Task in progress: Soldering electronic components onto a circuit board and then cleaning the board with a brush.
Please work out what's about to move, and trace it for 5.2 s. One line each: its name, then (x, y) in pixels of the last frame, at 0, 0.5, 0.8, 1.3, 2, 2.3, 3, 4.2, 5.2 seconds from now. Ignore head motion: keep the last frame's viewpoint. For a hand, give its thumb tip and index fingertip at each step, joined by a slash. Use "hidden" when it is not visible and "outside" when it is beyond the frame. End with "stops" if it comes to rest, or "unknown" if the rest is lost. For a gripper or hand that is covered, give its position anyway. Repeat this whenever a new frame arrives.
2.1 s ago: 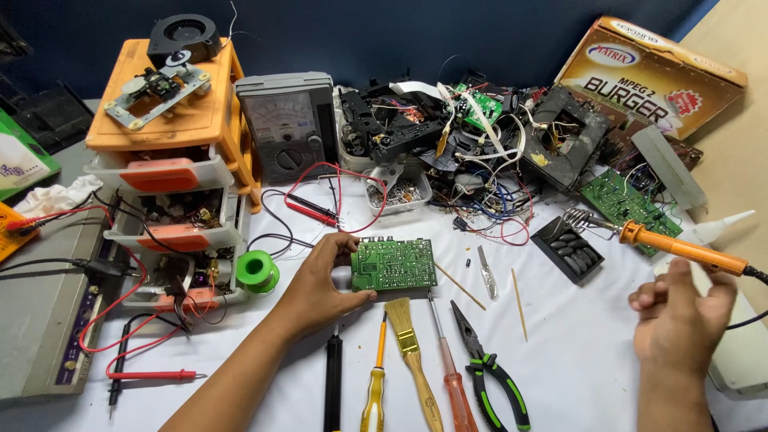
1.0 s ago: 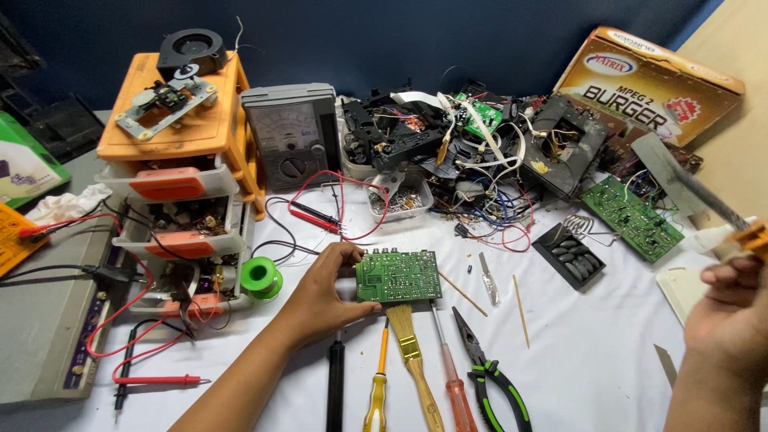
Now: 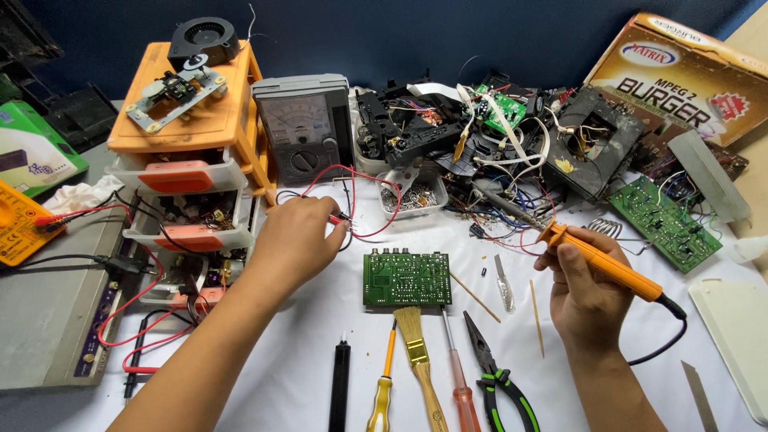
orange soldering iron: (576, 247) (564, 250) (557, 251) (549, 253) (539, 256) (539, 256) (535, 256) (540, 257) (588, 243)
thin solder wire: hidden hidden (344, 232) (368, 242) (368, 254) (367, 255) (355, 242) (369, 255) (369, 257)
left hand: (343, 225)/(328, 221) (325, 224)/(314, 231) (326, 236)/(337, 231) (358, 256)/(363, 252) (358, 264)/(360, 262) (359, 259)/(362, 258) (343, 251)/(346, 247) (357, 263)/(358, 261) (360, 262)/(354, 264)
right hand: (565, 249)/(569, 235) (553, 250)/(556, 237) (552, 250)/(550, 234) (542, 254)/(543, 236) (529, 257)/(533, 245) (531, 256)/(532, 241) (526, 255)/(527, 239) (532, 257)/(533, 243) (580, 243)/(589, 230)

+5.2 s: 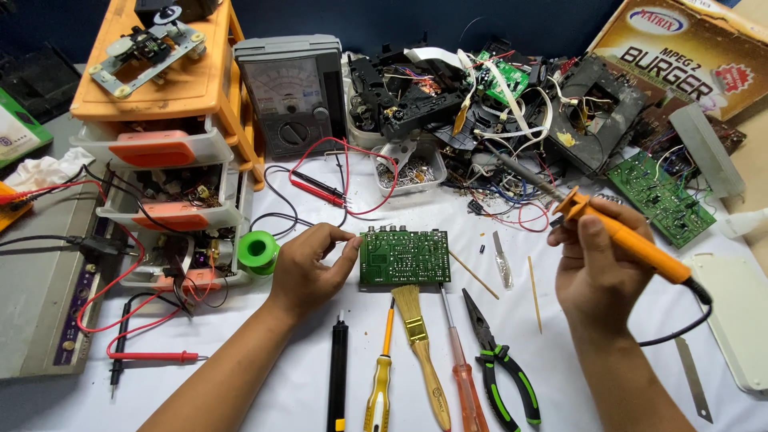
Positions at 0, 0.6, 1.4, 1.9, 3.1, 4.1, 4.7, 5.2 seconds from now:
orange soldering iron: (595, 220) (556, 222) (518, 243) (504, 251) (474, 262) (471, 264) stops
left hand: (357, 241)/(350, 244) (354, 236)/(351, 244) (351, 247)/(349, 250) (356, 249)/(350, 254) (352, 254)/(349, 264) stops
right hand: (587, 220)/(596, 206) (548, 217)/(547, 205) (513, 241)/(507, 230) (500, 247)/(493, 240) (467, 260)/(464, 253) (464, 264)/(462, 256) (461, 266)/(459, 260) (463, 266)/(459, 261)

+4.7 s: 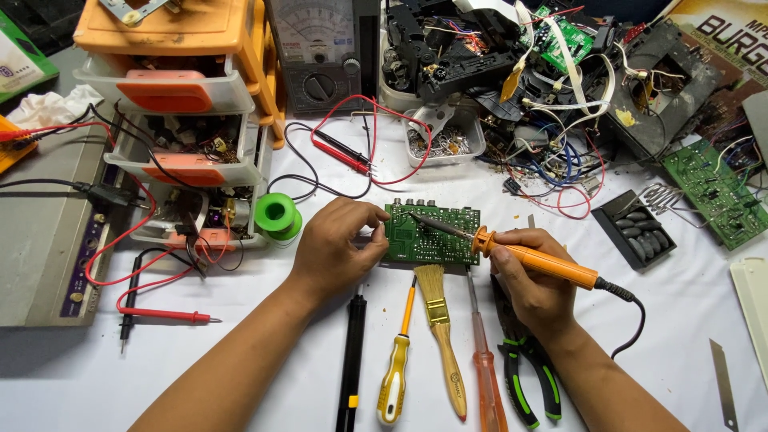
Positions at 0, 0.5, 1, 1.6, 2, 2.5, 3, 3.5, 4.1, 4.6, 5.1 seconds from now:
orange soldering iron: (506, 250) (505, 253) (516, 249) (515, 249) (513, 249) (512, 251) (511, 253) (511, 253) (511, 254) (530, 254) (523, 253)
right hand: (496, 249)/(493, 243) (499, 250)/(493, 244) (514, 242)/(505, 239) (510, 243)/(503, 239) (509, 241)/(504, 238) (508, 245)/(502, 241) (507, 247)/(500, 245) (508, 246)/(502, 243) (504, 247)/(501, 247) (526, 246)/(523, 247) (517, 245)/(514, 244)

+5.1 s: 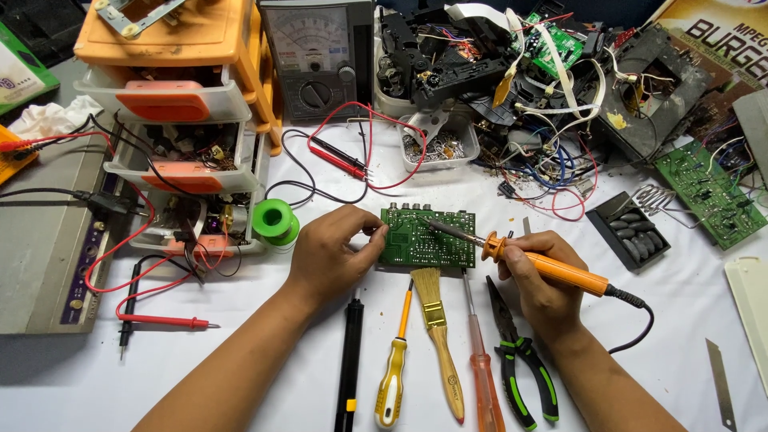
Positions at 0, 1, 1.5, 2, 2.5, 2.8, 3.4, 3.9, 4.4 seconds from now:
thin solder wire: (396, 222) (396, 222) (397, 220) (397, 221) (397, 220) (396, 221) (397, 222) (389, 213) (382, 198)
left hand: (380, 228)/(380, 229) (382, 229)/(381, 229) (381, 228)/(381, 228) (381, 227)/(382, 227) (382, 226)/(382, 227) (382, 227)/(381, 229) (382, 229)/(382, 229) (377, 218)/(377, 219) (370, 207)/(369, 206)
right hand: (512, 247)/(509, 246) (510, 247)/(506, 245) (510, 248)/(505, 247) (510, 248)/(506, 247) (510, 248)/(507, 249) (509, 247)/(507, 248) (509, 248)/(506, 247) (519, 243)/(513, 243) (530, 240)/(523, 239)

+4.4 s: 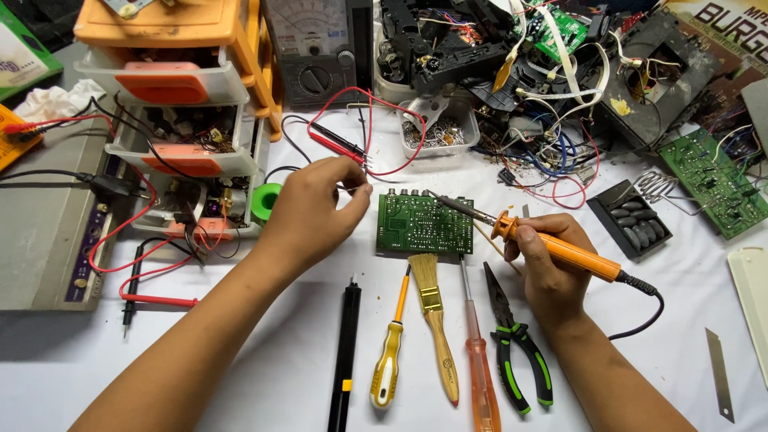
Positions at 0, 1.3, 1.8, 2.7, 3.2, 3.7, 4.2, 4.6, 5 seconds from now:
thin solder wire: (379, 181) (403, 195) (403, 200) stops
left hand: (367, 191)/(366, 189) (389, 199)/(389, 200) (386, 200)/(388, 199) (388, 199)/(390, 197) (390, 198)/(392, 195) stops
right hand: (527, 225)/(520, 224) (521, 233)/(515, 233) (517, 233)/(511, 232) stops

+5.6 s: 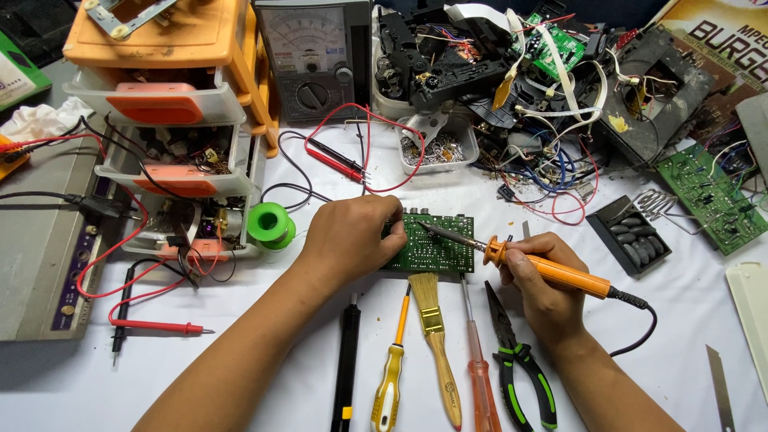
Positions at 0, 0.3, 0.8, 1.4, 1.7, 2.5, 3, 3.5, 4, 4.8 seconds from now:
orange soldering iron: (518, 259) (532, 260) (536, 257) (529, 258) stops
right hand: (516, 250)/(511, 249) (531, 246)/(520, 246) (535, 246)/(524, 246) (527, 249)/(518, 248) (527, 249)/(518, 248) (525, 250)/(517, 250) stops

